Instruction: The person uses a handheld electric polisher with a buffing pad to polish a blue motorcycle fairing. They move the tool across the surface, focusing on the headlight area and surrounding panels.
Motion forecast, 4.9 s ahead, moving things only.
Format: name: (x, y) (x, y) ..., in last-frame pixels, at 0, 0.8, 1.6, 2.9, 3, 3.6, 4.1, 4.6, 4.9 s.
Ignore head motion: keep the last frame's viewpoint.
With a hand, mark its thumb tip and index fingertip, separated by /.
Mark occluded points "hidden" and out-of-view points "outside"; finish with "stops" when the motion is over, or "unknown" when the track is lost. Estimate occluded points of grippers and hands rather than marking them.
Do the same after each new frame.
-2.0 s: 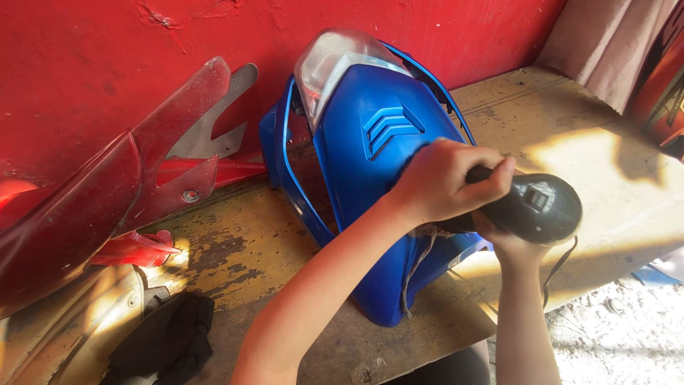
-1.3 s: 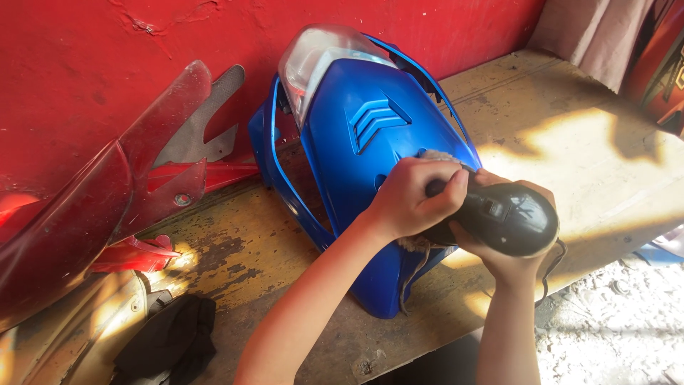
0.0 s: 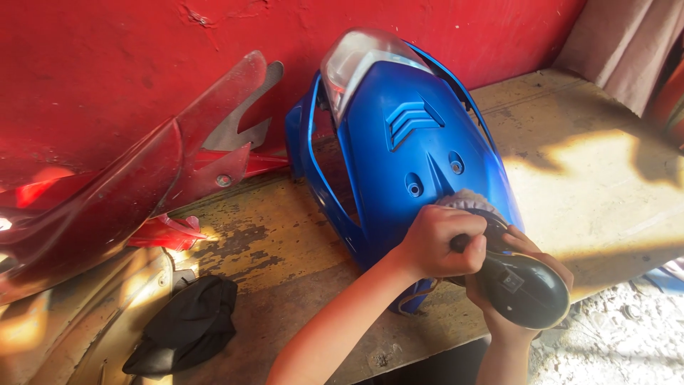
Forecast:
black electric polisher with buffing pad: (498, 262) (486, 286) (530, 274) (561, 279) (564, 282) (577, 285) (569, 285) (556, 276) (552, 271)
left hand: (479, 240)/(468, 241) (343, 111)/(339, 118) (356, 152)/(329, 158) (590, 274)/(565, 267) (595, 282)/(559, 271) (611, 283)/(599, 277) (596, 290)/(560, 271) (571, 280)/(530, 262) (570, 281)/(530, 261)
right hand: (464, 268)/(533, 253) (475, 300)/(524, 281) (520, 279)/(599, 279) (529, 271)/(575, 255) (534, 270)/(578, 259) (547, 270)/(595, 265) (542, 271)/(583, 263) (524, 271)/(573, 256) (523, 263)/(589, 259)

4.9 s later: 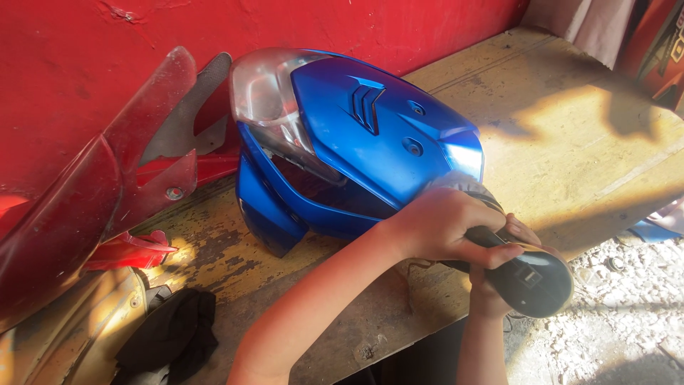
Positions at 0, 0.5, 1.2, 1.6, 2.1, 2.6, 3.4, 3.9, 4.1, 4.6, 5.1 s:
black electric polisher with buffing pad: (502, 252) (498, 249) (477, 247) (473, 255) (454, 251) (417, 246) (361, 248) (351, 244) (362, 253) (321, 247) (287, 246)
left hand: (514, 262)/(480, 244) (516, 260)/(513, 246) (480, 266)/(444, 244) (487, 274)/(474, 244) (456, 266)/(442, 241) (403, 266)/(372, 247) (329, 264)/(302, 247) (323, 269)/(299, 254) (329, 288)/(302, 266) (283, 282)/(258, 261) (247, 282)/(225, 261)
right hand: (477, 247)/(539, 234) (474, 249)/(536, 236) (455, 243)/(494, 224) (459, 249)/(505, 232) (440, 238)/(485, 226) (396, 249)/(455, 241) (376, 244)/(407, 243) (363, 240)/(399, 242) (385, 246)/(414, 249) (342, 244)/(373, 238) (308, 248)/(328, 235)

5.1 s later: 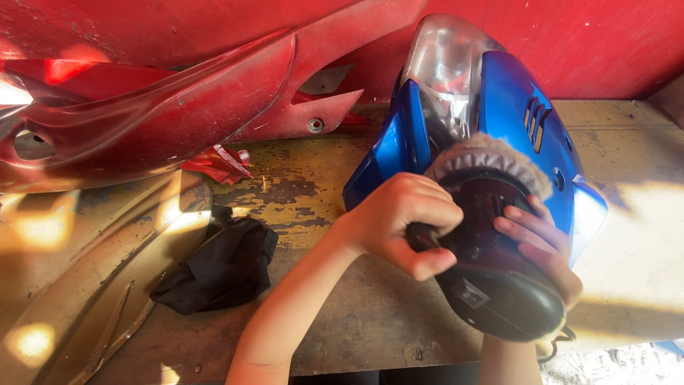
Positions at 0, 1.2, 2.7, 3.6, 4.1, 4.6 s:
black electric polisher with buffing pad: (494, 241) (522, 274) (600, 255) (594, 247) (570, 242) (537, 222)
left hand: (445, 260)/(414, 226) (468, 247)/(472, 222) (399, 164)/(414, 185) (639, 242)/(612, 248) (564, 225)/(550, 228) (506, 201)/(482, 208)
right hand: (508, 250)/(528, 246) (544, 276)/(567, 273) (599, 273)/(651, 259) (560, 258)/(602, 237) (535, 242)/(600, 252) (539, 226)/(547, 235)

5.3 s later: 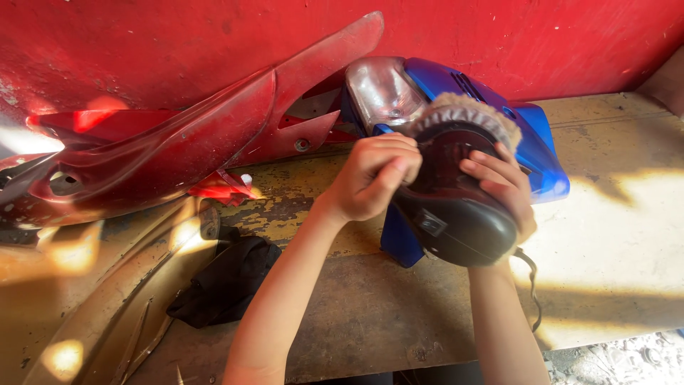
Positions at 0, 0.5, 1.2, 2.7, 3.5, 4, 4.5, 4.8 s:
black electric polisher with buffing pad: (454, 184) (433, 163) (474, 234) (462, 293) (462, 299) (495, 305) (577, 316) (580, 317)
blue motorcycle fairing with headlight: (451, 148) (451, 148) (451, 148) (451, 148) (451, 148) (452, 148) (464, 142) (471, 143)
left hand: (409, 162)/(394, 180) (374, 138)/(367, 159) (452, 235)/(450, 238) (435, 301)/(426, 303) (436, 307)/(425, 308) (393, 200)/(387, 181) (447, 203)/(437, 184) (450, 202)/(445, 191)
right hand: (474, 183)/(481, 189) (442, 165)/(459, 158) (435, 263)/(513, 244) (470, 307)/(490, 305) (470, 316)/(488, 313) (473, 315)/(528, 305) (644, 323)/(601, 296) (649, 326)/(607, 304)

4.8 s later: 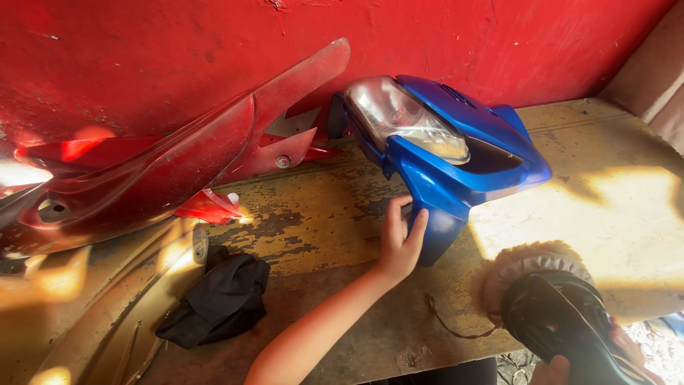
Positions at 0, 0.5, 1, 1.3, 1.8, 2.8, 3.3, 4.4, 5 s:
black electric polisher with buffing pad: (554, 319) (543, 318) (491, 248) (486, 247) (508, 253) (643, 324) (631, 309) (674, 322) (652, 317)
blue motorcycle fairing with headlight: (442, 154) (436, 154) (432, 160) (433, 160) (446, 144) (498, 184) (470, 178) stops
left hand: (423, 211)/(418, 201) (359, 168)/(363, 181) (330, 107)/(367, 108) (330, 103)/(361, 93) (346, 82)/(379, 82) (439, 179)/(436, 179) (415, 189)/(419, 183) outside (652, 357)/(637, 321)
right hand: (616, 324)/(578, 305) (579, 322)/(566, 304) (469, 268)/(534, 240) (468, 262)/(529, 238) (500, 279)/(568, 262) outside (597, 322)/outside outside (668, 320)/outside

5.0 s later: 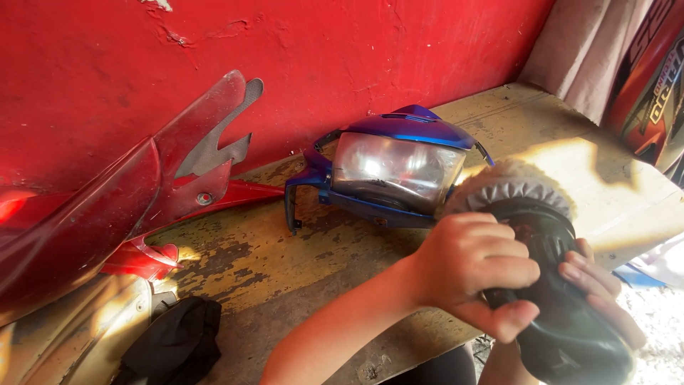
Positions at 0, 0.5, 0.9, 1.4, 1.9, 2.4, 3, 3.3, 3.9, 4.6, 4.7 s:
black electric polisher with buffing pad: (540, 273) (525, 270) (510, 263) (489, 260) (461, 261) (404, 266) (379, 265) (339, 260) (322, 248) (362, 273) (368, 274)
left hand: (531, 309)/(517, 279) (504, 311)/(497, 280) (490, 318)/(484, 282) (457, 318)/(453, 282) (417, 331)/(409, 297) (331, 337)/(342, 305) (295, 329)/(317, 300) (255, 308)/(289, 285) (238, 294)/(273, 277) (291, 311)/(313, 297) (298, 313)/(319, 297)
right hand: (561, 273)/(591, 291) (550, 273)/(581, 286) (556, 288)/(567, 277) (547, 285)/(549, 270) (504, 298)/(526, 292) (435, 313)/(455, 311) (393, 313)/(414, 308) (354, 297)/(369, 295) (325, 279)/(328, 285) (363, 304)/(367, 309) (370, 302)/(374, 308)

